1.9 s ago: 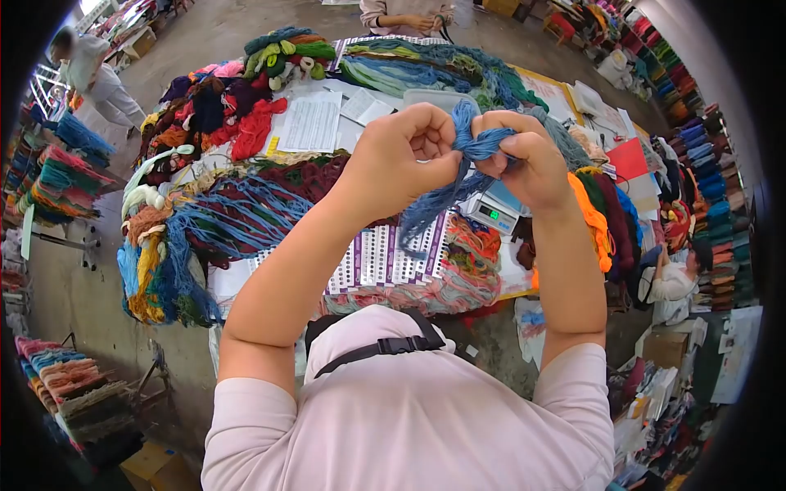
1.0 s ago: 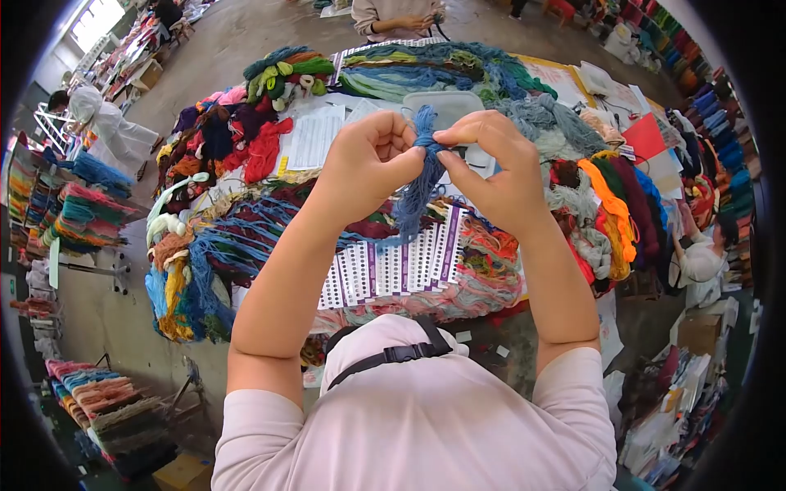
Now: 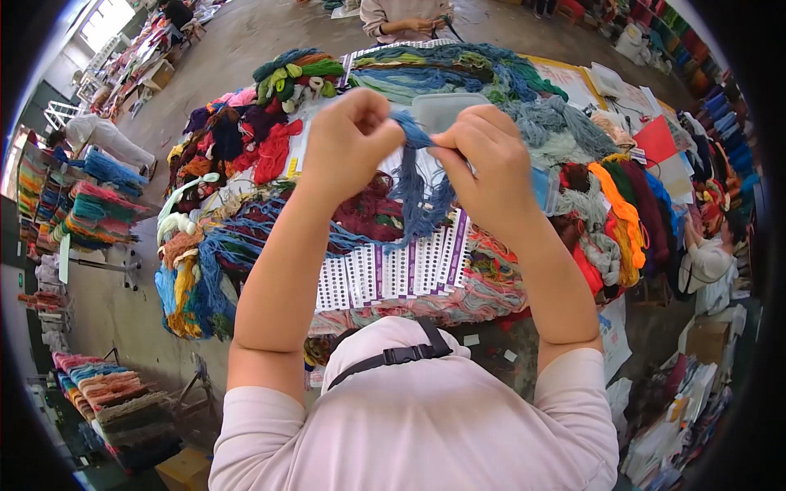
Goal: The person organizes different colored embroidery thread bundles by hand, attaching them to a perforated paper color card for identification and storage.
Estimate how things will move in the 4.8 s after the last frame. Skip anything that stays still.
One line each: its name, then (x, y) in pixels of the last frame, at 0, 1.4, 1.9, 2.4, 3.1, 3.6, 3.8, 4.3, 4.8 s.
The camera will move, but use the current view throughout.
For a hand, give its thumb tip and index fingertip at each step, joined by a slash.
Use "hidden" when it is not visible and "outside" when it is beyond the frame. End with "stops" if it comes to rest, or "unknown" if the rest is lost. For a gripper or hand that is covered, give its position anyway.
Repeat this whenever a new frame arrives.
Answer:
blue embroidery thread bundle: (413, 153) (433, 161) (246, 136) (301, 206) (348, 230) (318, 214) (313, 213) (317, 211) (286, 233)
blue thread strand: hidden hidden hidden hidden hidden hidden hidden (341, 230) (441, 207)
left hand: (391, 123)/(382, 122) (346, 235)/(349, 266) (109, 126)/(123, 96) (256, 175)/(307, 159) (337, 205)/(375, 200) (332, 219)/(345, 198) (326, 218)/(342, 197) (328, 216)/(346, 194) (257, 213)/(249, 228)
right hand: (441, 151)/(445, 142) (481, 73)/(481, 74) (489, 198)/(489, 203) (451, 192)/(444, 196) (363, 237)/(365, 236) (349, 233)/(344, 238) (347, 232)/(343, 239) (343, 241)/(345, 239) (506, 211)/(501, 213)

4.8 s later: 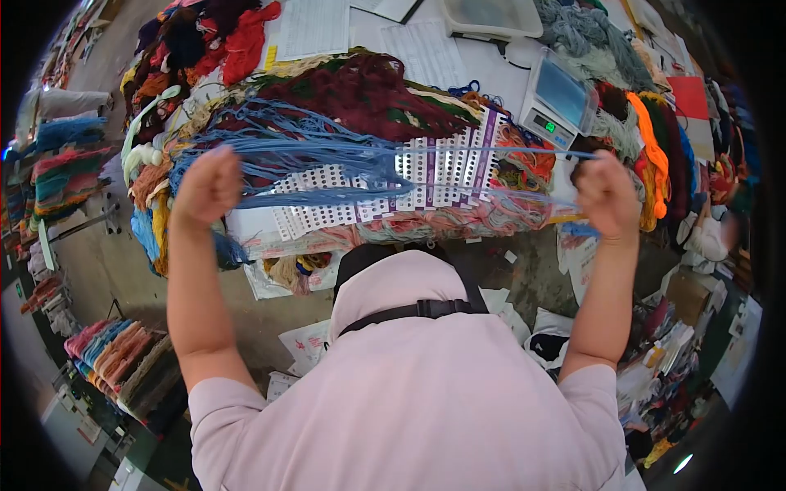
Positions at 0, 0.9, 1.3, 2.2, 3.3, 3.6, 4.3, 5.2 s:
blue embroidery thread bundle: (276, 166) (227, 174) (272, 137) (340, 135) (299, 122) (378, 121) (393, 158) (339, 151)
blue thread strand: (540, 152) (675, 251) (636, 223) (464, 144) (381, 121) hidden hidden hidden
blue thread strand: hidden hidden hidden hidden hidden hidden (419, 141) (511, 147)
left hand: (228, 145)/(220, 171) (126, 168)/(129, 174) (296, 132)/(302, 123) (419, 141)/(419, 145) (266, 85)/(264, 84) (384, 108)/(411, 110) (396, 122)/(439, 123) (307, 137)/(301, 151)
right hand: (600, 165)/(594, 166) (713, 257)/(708, 252) (583, 165)/(574, 160) (430, 146)/(428, 145) (437, 143)/(438, 140) (408, 148)/(410, 138) (413, 180)/(412, 172) (558, 154)/(546, 155)

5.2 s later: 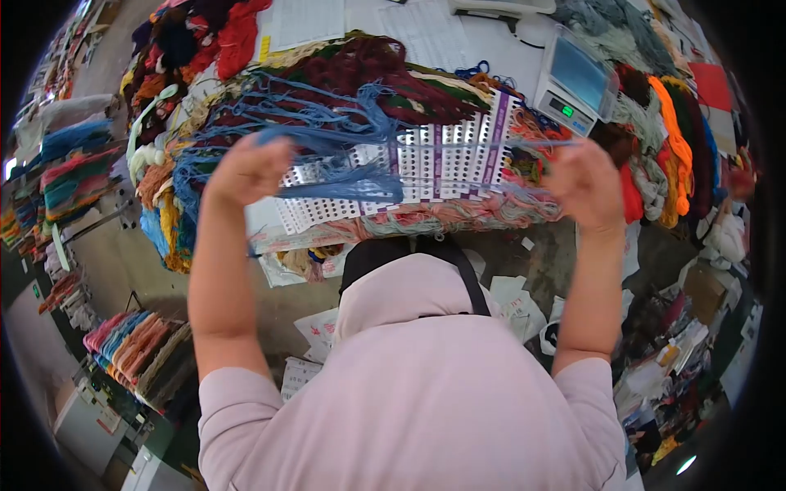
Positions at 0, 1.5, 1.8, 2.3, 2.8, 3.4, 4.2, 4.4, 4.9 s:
blue embroidery thread bundle: (319, 153) (355, 118) (357, 118) (372, 105) (371, 104) (375, 112) (359, 167) (356, 173) (338, 172)
blue thread strand: (516, 145) (498, 127) (493, 127) (457, 124) (429, 120) hidden hidden hidden hidden
blue thread strand: hidden hidden hidden hidden hidden hidden (391, 123) (385, 131) (376, 139)
left hand: (282, 142)/(278, 157) (444, 131)/(445, 132) (447, 128)/(448, 133) (424, 122)/(429, 121) (374, 107)/(382, 112) (380, 98)/(421, 97) (358, 134)/(415, 119) (354, 135)/(414, 122) (324, 131)/(389, 121)
right hand: (574, 152)/(560, 153) (453, 126)/(454, 129) (453, 131)/(453, 130) (469, 134)/(468, 126) (470, 133)/(469, 127) (400, 143)/(398, 131) (381, 185)/(379, 165) (378, 177)/(377, 167) (390, 168)/(391, 167)

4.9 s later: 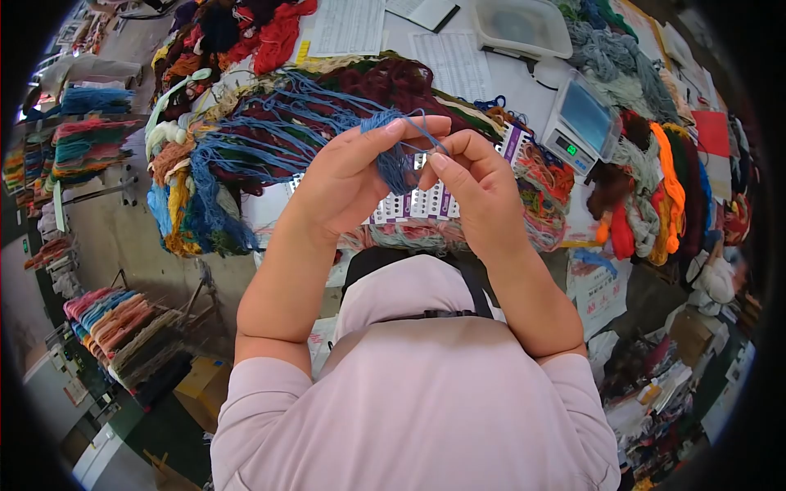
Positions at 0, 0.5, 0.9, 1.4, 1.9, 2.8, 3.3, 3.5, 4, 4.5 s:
blue embroidery thread bundle: (393, 156) (398, 153) (399, 139) (350, 142) (258, 156) (396, 129) (410, 121) (419, 124) (383, 135) (444, 128)
blue thread strand: (429, 135) (433, 134) (437, 125) (527, 171) (623, 323) (514, 164) (473, 150) (474, 150) (450, 136) hidden
left hand: (392, 119)/(437, 125) (404, 111)/(443, 117) (406, 101)/(440, 106) (320, 123)/(313, 140) (177, 106)/(182, 111) (471, 155)/(469, 158) (454, 140)/(455, 141) (472, 148)/(482, 149) (361, 94)/(369, 100) (459, 122)/(478, 128)
right hand: (437, 158)/(436, 159) (416, 167)/(418, 154) (435, 154)/(439, 154) (572, 197)/(563, 200) (710, 324)/(712, 319) (479, 157)/(481, 158) (486, 166)/(488, 156) (491, 161)/(492, 152) (490, 159)/(488, 156) (459, 158)/(458, 151)

